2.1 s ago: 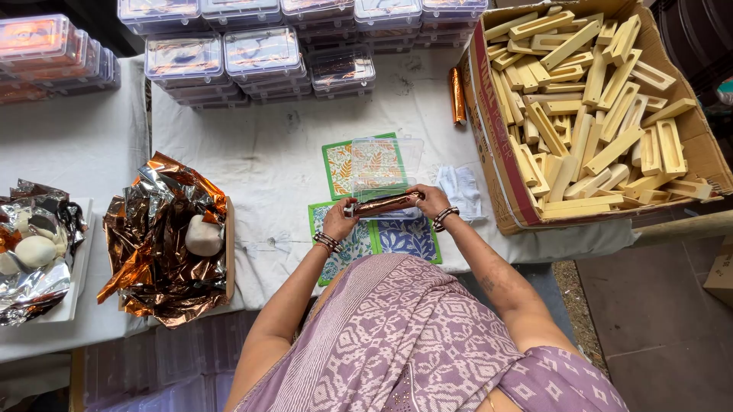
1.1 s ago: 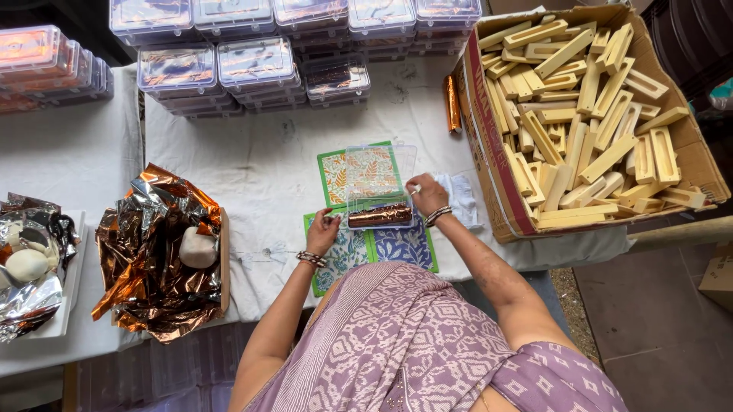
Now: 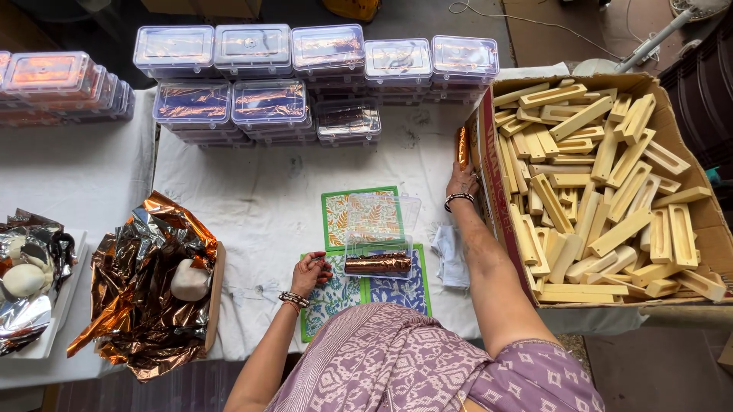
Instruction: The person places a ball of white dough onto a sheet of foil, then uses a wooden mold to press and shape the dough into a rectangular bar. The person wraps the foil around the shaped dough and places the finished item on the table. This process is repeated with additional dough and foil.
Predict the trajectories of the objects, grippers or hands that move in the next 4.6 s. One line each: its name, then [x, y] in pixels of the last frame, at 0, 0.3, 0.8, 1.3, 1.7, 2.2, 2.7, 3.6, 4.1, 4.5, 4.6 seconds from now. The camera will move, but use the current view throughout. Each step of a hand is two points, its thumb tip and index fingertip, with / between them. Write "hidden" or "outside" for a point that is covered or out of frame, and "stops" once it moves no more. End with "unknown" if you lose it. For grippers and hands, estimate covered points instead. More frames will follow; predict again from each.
orange foil-wrapped bar: [463, 150] [442, 168] [391, 234] [380, 244] [383, 244] [376, 248] [372, 250] [379, 247] stops
left hand: [322, 258]/[326, 253] [320, 255]/[324, 250] [345, 243]/[340, 210] [354, 244]/[352, 233] [361, 240]/[358, 238] [354, 261]/[350, 247] [348, 266]/[345, 242] [349, 248]/[341, 231] [338, 217]/[351, 216] [355, 263]/[344, 245] [355, 261]/[348, 247]
right hand: [459, 176]/[459, 164] [445, 180]/[450, 171] [429, 253]/[413, 235] [416, 240]/[403, 234] [409, 250]/[405, 234] [401, 252]/[399, 240] [399, 249]/[397, 244] [406, 234]/[407, 233] [417, 217]/[409, 218] [402, 258]/[415, 242] [402, 255]/[411, 247]

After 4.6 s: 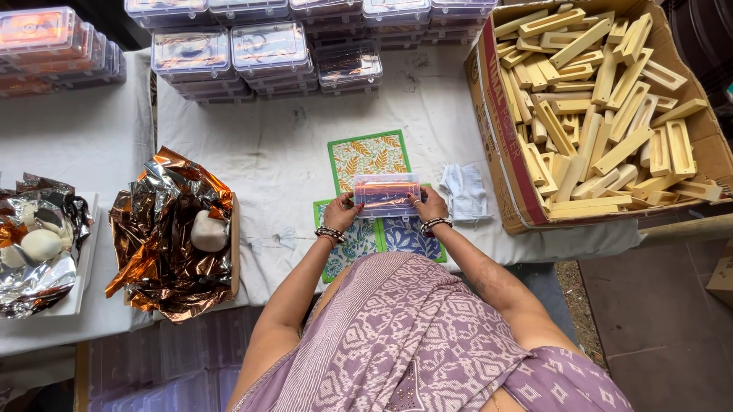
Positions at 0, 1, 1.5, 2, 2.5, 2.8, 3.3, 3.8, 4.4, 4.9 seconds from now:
dark copper foil-wrapped bar: [386, 203] [378, 152] hidden hidden hidden hidden hidden hidden hidden [375, 170]
orange foil-wrapped bar: [386, 189] [377, 135] [367, 142] [362, 156] hidden hidden hidden hidden hidden [374, 154]
clear plastic hinged box: [386, 196] [378, 143] [367, 151] [361, 164] [366, 173] [365, 169] [363, 177] [367, 178] [379, 154] [375, 163]
left hand: [363, 206]/[355, 194] [348, 155]/[343, 141] [333, 158]/[332, 142] [325, 158]/[341, 161] [328, 157]/[348, 149] [320, 158]/[343, 146] [321, 161]/[348, 149] [324, 157]/[348, 150] [350, 173]/[330, 136] [349, 176]/[345, 166]
right hand: [409, 196]/[418, 189] [420, 145]/[419, 135] [414, 155]/[417, 129] [392, 194]/[389, 159] [388, 205]/[393, 161] [401, 202]/[409, 140] [396, 205]/[395, 164] [385, 216]/[387, 177] [427, 157]/[426, 143] [418, 171]/[417, 155]

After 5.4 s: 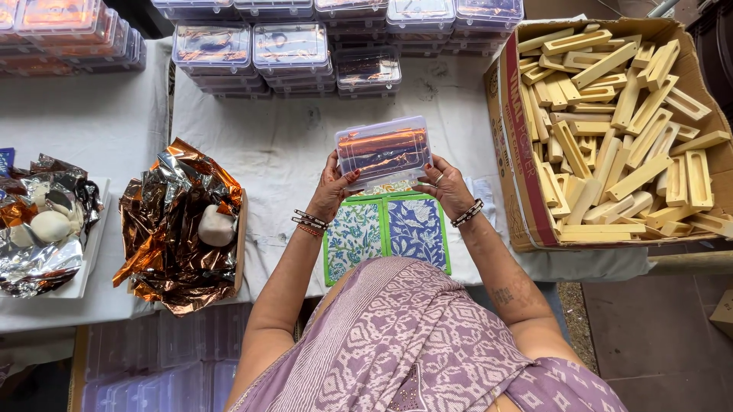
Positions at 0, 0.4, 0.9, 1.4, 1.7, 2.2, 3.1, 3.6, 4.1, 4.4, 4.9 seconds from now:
dark copper foil-wrapped bar: [385, 158] [399, 140] hidden hidden hidden hidden hidden hidden hidden hidden hidden
orange foil-wrapped bar: [383, 143] [399, 126] hidden hidden hidden hidden hidden hidden hidden hidden hidden
clear plastic hinged box: [384, 152] [399, 134] [396, 69] [370, 55] stops
slotted wooden mold: [572, 150] [572, 150] [572, 150] [572, 150] [572, 150] [572, 150] [572, 150] [572, 150] [572, 150] [572, 150] [581, 127]
left hand: [357, 172]/[349, 148] [354, 193]/[355, 193] stops
right hand: [427, 166]/[421, 156] [431, 149]/[432, 143] [424, 77]/[421, 79] [399, 61]/[398, 63] [398, 55]/[405, 56] [424, 120]/[425, 121] [604, 163]/[659, 168] [617, 142]/[637, 124] [594, 150]/[614, 138] [600, 135]/[605, 130] [572, 132]/[593, 114]

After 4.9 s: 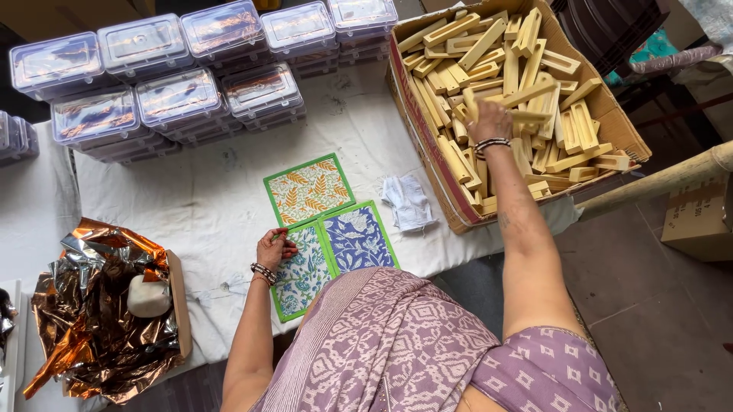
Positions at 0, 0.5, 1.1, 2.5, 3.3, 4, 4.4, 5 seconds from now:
slotted wooden mold: [473, 112] [450, 102] [327, 212] [327, 216] [314, 199] [325, 225] [326, 217] [323, 205]
white wiping cloth: [408, 204] [408, 204] [408, 204] [336, 180] [353, 177] [370, 202] [356, 179] [362, 159]
left hand: [284, 232]/[288, 228] [284, 232]/[288, 229] [284, 233]/[288, 231] [317, 207]/[332, 212] [311, 200]/[323, 202] [322, 229]/[322, 217] [307, 207]/[335, 217] [334, 225]/[329, 212]
right hand: [464, 120]/[477, 99] [441, 119]/[461, 86] [326, 230]/[308, 211] [330, 169]/[330, 169] [362, 147]/[345, 162] [349, 197]/[348, 196] [342, 190]/[354, 173] [361, 144]/[361, 154]

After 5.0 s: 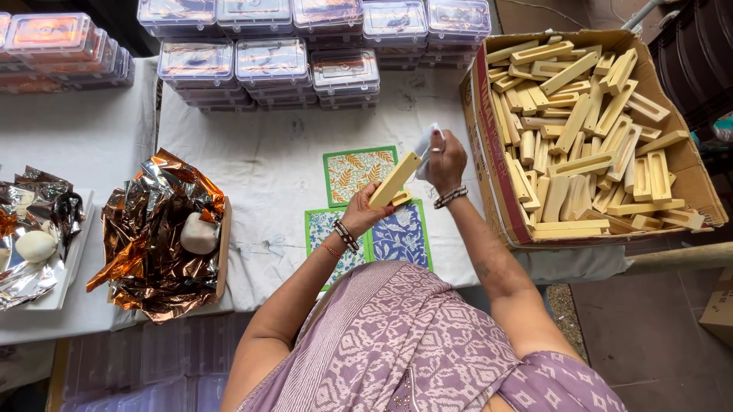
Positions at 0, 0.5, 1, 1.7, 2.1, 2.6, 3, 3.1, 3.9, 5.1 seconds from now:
slotted wooden mold: [394, 181] [391, 180] [383, 185] [341, 178] [336, 184] stops
slotted wooden mold: [396, 201] [396, 201] [396, 201] [396, 201] [387, 199] [403, 173] [406, 178] [398, 167] [400, 154] [389, 182]
white wiping cloth: [427, 152] [409, 159] [408, 135] [439, 192] [440, 190] [386, 176] [431, 166] [421, 174] [388, 177] [422, 156]
left hand: [393, 206]/[390, 193] [389, 200]/[386, 192] [374, 174]/[384, 190] [338, 191]/[328, 184] [377, 211]/[375, 201] [387, 189]/[391, 187] [391, 182]/[397, 192] [380, 174]/[390, 174] [380, 181]/[383, 159] [369, 175]/[379, 195]
right hand: [437, 134]/[433, 145] [415, 138]/[415, 145] [390, 151]/[392, 147] [418, 203]/[427, 183] [426, 203]/[426, 188] [381, 195]/[375, 183] [445, 140]/[432, 146] [448, 148]/[420, 160] [387, 183]/[394, 167] [415, 167]/[432, 150]

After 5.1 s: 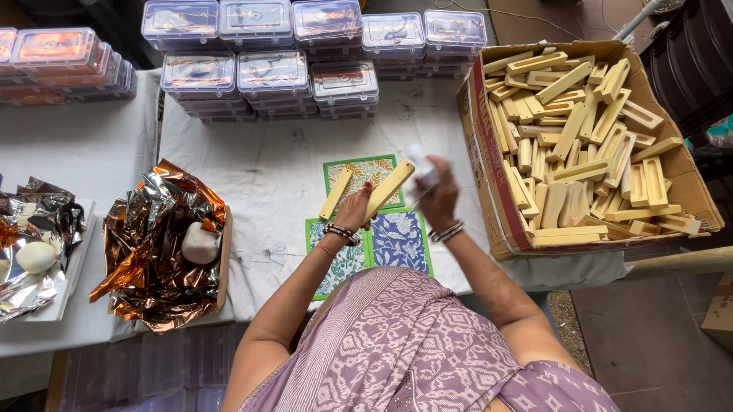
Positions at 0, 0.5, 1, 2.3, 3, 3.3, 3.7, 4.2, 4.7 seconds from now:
slotted wooden mold: [336, 192] [336, 192] [336, 192] [348, 185] [384, 172] [384, 175] [385, 184] [380, 183] [385, 192]
slotted wooden mold: [388, 189] [395, 188] [401, 180] [358, 179] [393, 183] [407, 180] [397, 182] [395, 184] [392, 195]
white wiping cloth: [420, 165] [410, 158] [389, 177] [458, 203] [464, 215] stops
left hand: [368, 183]/[379, 203] [395, 202]/[391, 202] [393, 212]/[391, 198] [360, 199]/[353, 195] [387, 192]/[378, 173] [374, 185]/[382, 179] [375, 183]/[383, 175] [378, 184]/[381, 170] [381, 202]/[377, 176]
right hand: [414, 175]/[430, 159] [411, 154]/[413, 158] [380, 196]/[380, 181] [434, 200]/[450, 184] [396, 190]/[396, 176] [413, 183]/[404, 174] [400, 187]/[391, 175] [395, 190]/[396, 172] [392, 198]/[391, 181]

